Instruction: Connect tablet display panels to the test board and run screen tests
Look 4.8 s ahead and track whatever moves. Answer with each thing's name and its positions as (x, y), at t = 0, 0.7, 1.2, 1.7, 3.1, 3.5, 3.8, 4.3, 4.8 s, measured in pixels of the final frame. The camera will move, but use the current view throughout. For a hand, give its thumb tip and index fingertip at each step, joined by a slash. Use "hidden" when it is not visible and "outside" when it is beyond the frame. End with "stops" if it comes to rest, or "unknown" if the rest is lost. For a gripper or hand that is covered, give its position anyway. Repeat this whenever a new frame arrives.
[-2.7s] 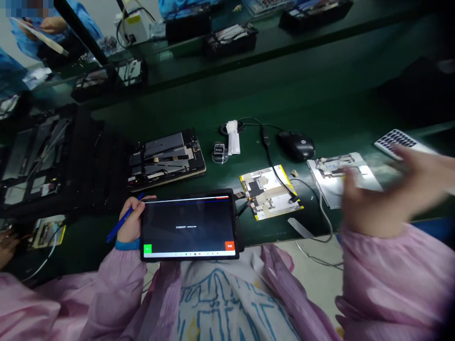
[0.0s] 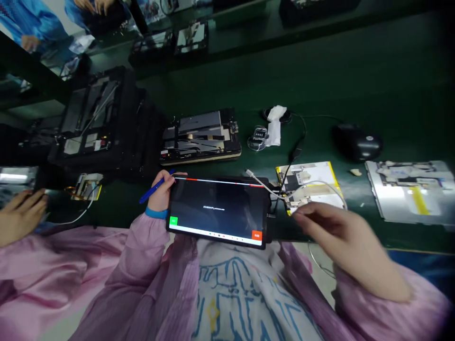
white cable: (302, 187) (319, 180) (342, 175) stops
left hand: (176, 177)/(167, 181) (180, 182)/(167, 184) (171, 179)/(168, 186) stops
right hand: (288, 218)/(288, 220) (298, 198)/(301, 203) (175, 268)/(164, 241) (240, 245)/(233, 238) (239, 236)/(262, 220) (238, 234)/(257, 217) (238, 234)/(256, 220) (238, 234)/(254, 221) (237, 234)/(257, 214)

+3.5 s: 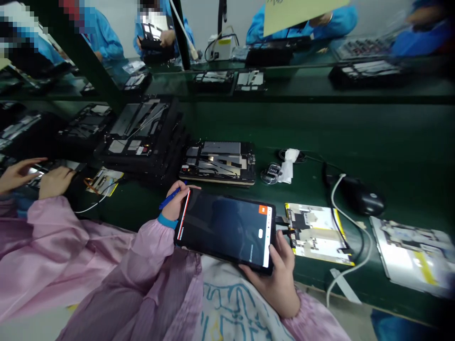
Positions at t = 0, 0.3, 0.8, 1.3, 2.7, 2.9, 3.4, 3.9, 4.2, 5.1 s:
right hand: (244, 260)/(270, 245) (244, 260)/(268, 247) (243, 260)/(266, 248) (243, 259)/(270, 242) (302, 218)/(307, 210) (305, 218)/(307, 209) (293, 224)/(291, 222) (292, 225)/(289, 221) (297, 229)/(290, 223) (302, 227)/(288, 229)

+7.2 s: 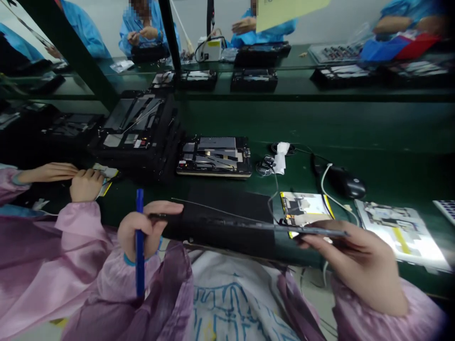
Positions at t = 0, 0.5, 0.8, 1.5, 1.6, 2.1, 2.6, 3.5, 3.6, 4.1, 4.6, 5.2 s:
tablet display panel: (245, 225) (229, 220) (227, 218) (230, 215) (230, 215) (230, 215) (233, 220) (224, 110) (214, 115) (197, 113) stops
tablet display panel: (214, 155) (214, 155) (214, 155) (214, 155) (214, 155) (214, 155) (214, 155) (214, 155) (214, 155) (209, 161) (222, 203) (218, 221)
blue pen: hidden (172, 243) (192, 243) (240, 240) (241, 238) (224, 227) (181, 216) (157, 199) (155, 200) (162, 202) (139, 214) (169, 217)
right hand: (300, 236)/(302, 236) (274, 232)/(270, 223) (241, 224)/(242, 206) (269, 168)/(266, 173) (269, 168)/(266, 174) (259, 227)/(255, 230) (266, 227)/(268, 213) (252, 100)/(259, 98) (243, 104)/(245, 106) (226, 143)/(232, 140) (252, 177)/(252, 169) (239, 219)/(239, 210)

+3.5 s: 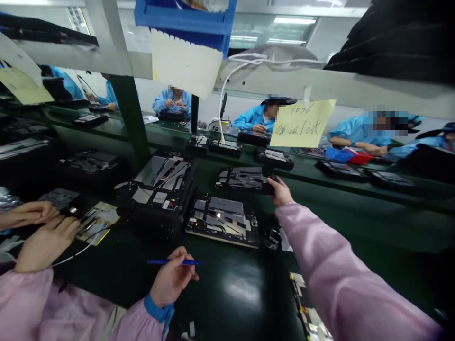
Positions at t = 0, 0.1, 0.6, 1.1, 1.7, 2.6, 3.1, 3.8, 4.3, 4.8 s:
tablet display panel: (244, 179) (234, 180) (225, 180) stops
tablet display panel: (223, 219) (223, 219) (222, 219) (240, 279) (230, 302) (239, 294) (258, 309) (251, 295) (258, 306) (262, 313)
blue pen: (173, 262) (170, 262) (178, 267) (151, 280) (178, 287) (175, 286) outside (184, 281) (193, 275) (253, 285)
left hand: (187, 254)/(185, 262) (186, 253)/(185, 260) (188, 255)/(195, 263) (157, 261)/(169, 260) (195, 275)/(191, 272) (199, 271)/(188, 274) (206, 333)/(200, 336) (214, 269)/(193, 267) (223, 268)/(201, 261) unknown
right hand: (266, 176)/(270, 174) (257, 176)/(257, 176) (241, 206)/(245, 203) (275, 257)/(271, 244) (257, 305)/(254, 290) outside/(281, 340) (332, 299)/(287, 302) outside/(295, 304) (365, 336)/(331, 292) (346, 321)/(335, 303)

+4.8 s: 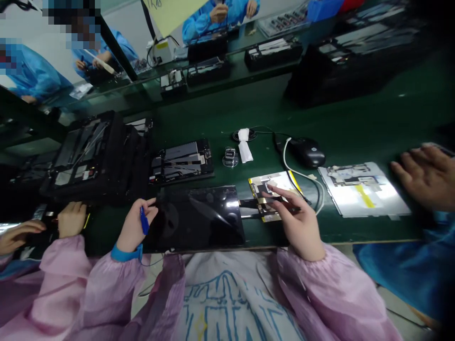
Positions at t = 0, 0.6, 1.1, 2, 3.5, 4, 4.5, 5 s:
blue pen: (191, 210) (252, 193) (251, 195) (252, 197) (254, 200) (258, 206) (260, 207) (227, 213)
right hand: (271, 200)/(268, 191) (269, 201)/(268, 190) (260, 213)/(260, 196) (260, 213)/(259, 195) (280, 199)/(280, 200) (271, 207)/(263, 198) (269, 209)/(260, 199) (267, 205)/(257, 201)

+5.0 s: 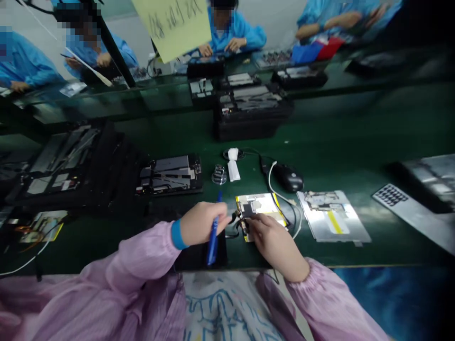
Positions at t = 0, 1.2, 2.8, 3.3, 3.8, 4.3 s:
tablet display panel in black tray: (250, 99) (174, 153) (141, 192) stops
blue pen: (214, 235) (119, 222) (139, 233) (132, 232) (131, 223) (132, 226)
left hand: (229, 218)/(216, 223) (139, 210)/(132, 215) (149, 224)/(139, 226) (144, 222)/(136, 227) (144, 214)/(138, 219) (145, 214)/(140, 219)
right hand: (253, 226)/(244, 221) (214, 145)/(215, 146) unknown

